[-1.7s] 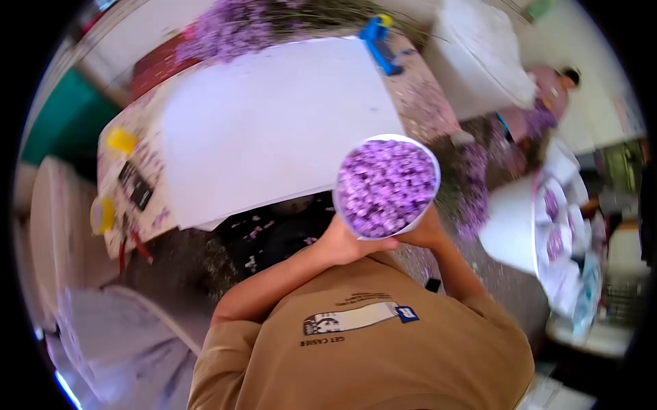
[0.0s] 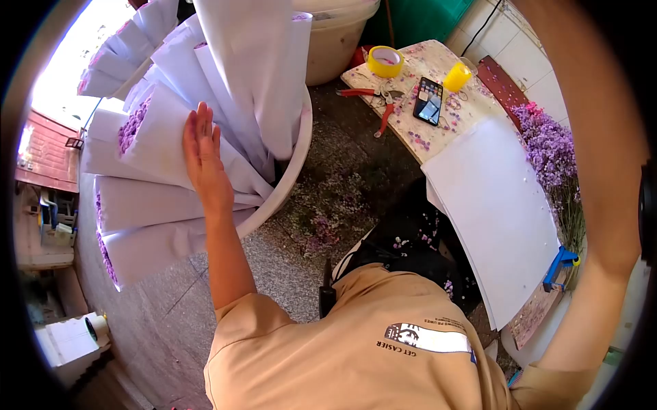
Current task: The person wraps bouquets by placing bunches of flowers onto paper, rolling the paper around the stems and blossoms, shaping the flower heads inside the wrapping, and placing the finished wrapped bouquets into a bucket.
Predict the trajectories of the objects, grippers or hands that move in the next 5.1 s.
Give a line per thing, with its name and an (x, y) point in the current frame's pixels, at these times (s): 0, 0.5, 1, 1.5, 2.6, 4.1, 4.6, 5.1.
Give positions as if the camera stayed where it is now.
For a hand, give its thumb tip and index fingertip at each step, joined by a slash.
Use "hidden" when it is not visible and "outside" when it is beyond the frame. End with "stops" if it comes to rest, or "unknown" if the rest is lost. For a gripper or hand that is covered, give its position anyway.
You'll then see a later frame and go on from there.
paper-wrapped purple bouquet: (251, 67) (316, 67) stops
bunch of purple flowers: (457, 372) (457, 372) (457, 372) (457, 372) (480, 406) (504, 225) (511, 242) (495, 228)
left hand: (211, 135)/(198, 112) (332, 152)/(335, 141) (523, 284)/(523, 282) (523, 289)/(522, 287) (518, 296)/(525, 295) (487, 277)/(481, 262) (507, 240)/(505, 236) (458, 160)/(465, 147)
right hand: outside (513, 261)/(513, 234) (475, 335)/(464, 335) (452, 325)/(447, 323) outside (566, 224)/(568, 221) (544, 233)/(550, 213) (489, 249)/(511, 222)

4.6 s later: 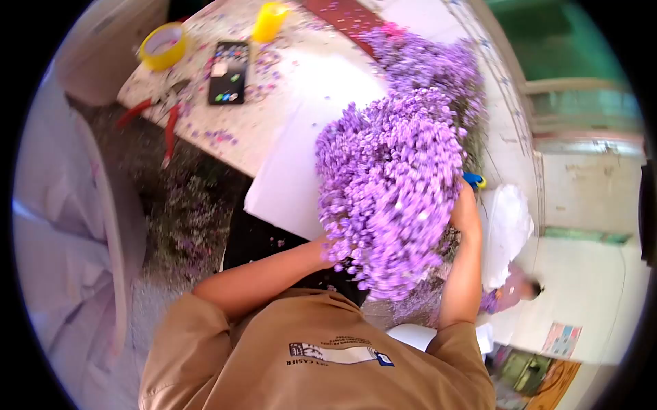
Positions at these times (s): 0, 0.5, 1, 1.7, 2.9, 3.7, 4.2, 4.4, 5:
bunch of purple flowers: (392, 195) (365, 186) (413, 203) (367, 198) (352, 185) (308, 173) (324, 190) (330, 196) (339, 182)
loose purple flower sprig: hidden hidden hidden hidden (446, 209) outside hidden hidden hidden
left hand: (382, 227)/(380, 212) (282, 141)/(289, 118) (463, 225)/(475, 215) (451, 232)/(452, 225) (459, 241)/(460, 239) unknown
right hand: (434, 195)/(438, 167) (362, 237)/(382, 204) (398, 260)/(428, 235) (433, 250)/(445, 242) (453, 241)/(452, 239) (451, 238)/(452, 236) unknown

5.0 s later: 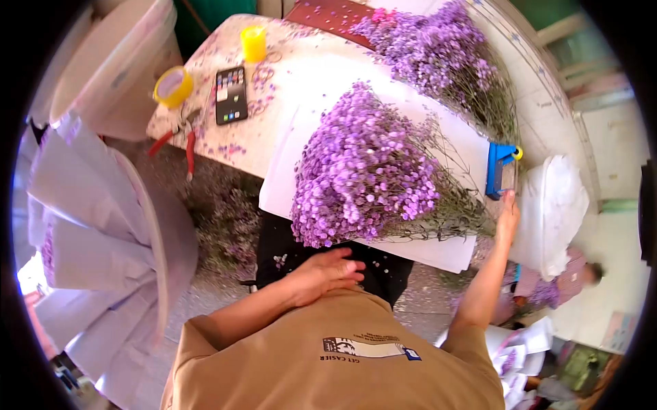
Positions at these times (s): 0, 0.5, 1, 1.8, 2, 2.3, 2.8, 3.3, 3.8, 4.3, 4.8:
bunch of purple flowers: (375, 176) (337, 170) (336, 174) (334, 177) (325, 174) (339, 178) (328, 175) (333, 180) stops
left hand: (355, 265)/(354, 255) (347, 229)/(335, 200) (340, 206)/(343, 192) (319, 212)/(321, 203) (291, 196)/(288, 184) (290, 188)/(288, 183) (294, 155)/(294, 157) (320, 151)/(320, 148) (298, 109)/(302, 122) (319, 125)/(322, 124) (297, 153)/(297, 153)
right hand: (510, 191)/(506, 191) (346, 93)/(355, 110) (349, 168)/(356, 118) (346, 203)/(344, 140) (345, 200)/(344, 140) (346, 205)/(347, 141) (346, 206)/(348, 151) (342, 208)/(346, 155) (345, 209)/(344, 160) stops

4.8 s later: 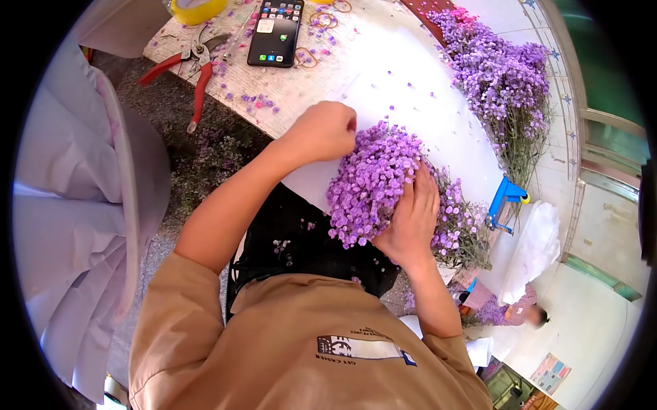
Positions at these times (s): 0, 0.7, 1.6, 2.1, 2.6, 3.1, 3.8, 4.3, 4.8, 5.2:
bunch of purple flowers: (382, 184) (390, 171) (378, 181) (376, 183) (375, 181) (373, 178) (371, 180) (370, 180) (381, 176) (381, 176)
white wrapping paper sheet: (400, 108) (400, 108) (400, 108) (400, 108) (400, 108) (400, 108) (372, 199) (374, 193) (380, 199) (370, 189)
left hand: (346, 135)/(343, 133) (352, 241)/(362, 230) (356, 242)/(361, 234) (354, 247)/(355, 240) (350, 238)/(355, 230) (345, 245)/(347, 238) (279, 206)/(286, 185) (297, 199)/(287, 177) (306, 209)/(329, 200) (342, 241)/(350, 232)
right hand: (385, 216)/(410, 171) (400, 185)/(414, 124) (386, 195)/(397, 133) (387, 194)/(399, 133) (387, 185)/(393, 125) (384, 189)/(391, 138) (382, 190)/(395, 132) (380, 190)/(397, 129) (388, 179)/(396, 127) (394, 170)/(394, 127)

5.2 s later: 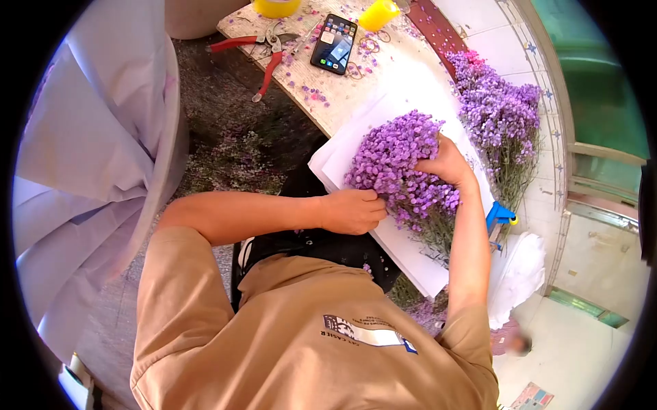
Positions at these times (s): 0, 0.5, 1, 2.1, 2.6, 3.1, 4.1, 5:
bunch of purple flowers: (402, 172) (388, 164) (409, 167) (462, 168) hidden hidden hidden hidden
white wrapping paper sheet: (395, 179) (386, 172) (429, 225) (486, 207) (476, 187) (487, 187) (484, 205) (475, 215)
left hand: (363, 225)/(371, 218) (360, 220)/(359, 216) (398, 187)/(403, 179) (435, 145)/(439, 135) (419, 148)/(451, 140) (419, 157)/(442, 151) (444, 140)/(443, 133) (431, 210)/(458, 177)
right hand: (415, 167)/(416, 136) (396, 168)/(406, 124) (402, 160)/(404, 136) (424, 194)/(459, 155) (446, 196)/(458, 150) (436, 203)/(451, 165) (457, 189)/(458, 164) (432, 236)/(453, 213)

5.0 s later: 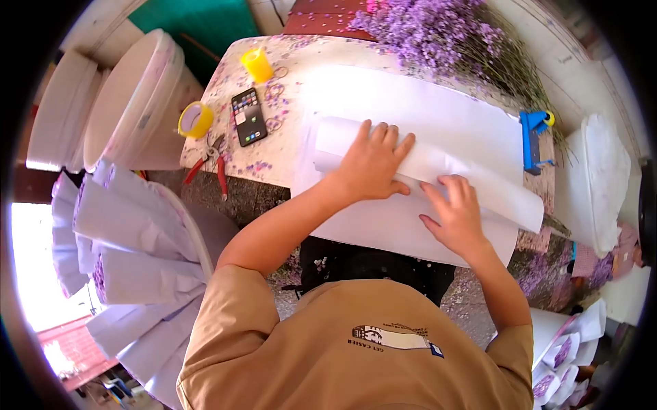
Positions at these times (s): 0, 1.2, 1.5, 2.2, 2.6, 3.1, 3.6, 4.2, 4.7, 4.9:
white wrapping paper sheet: (423, 172) (430, 177) (424, 177) (408, 185) (399, 183) (403, 184) (411, 184) (420, 184) (468, 184) (468, 184)
right hand: (431, 213)/(428, 177) (478, 222)/(492, 194) (480, 209)/(487, 178) (483, 211)/(488, 188) (483, 211)/(490, 190) (484, 213)/(491, 194) (483, 213)/(491, 195) (479, 229)/(486, 213) (561, 141)/(559, 148) (562, 147)/(560, 155)

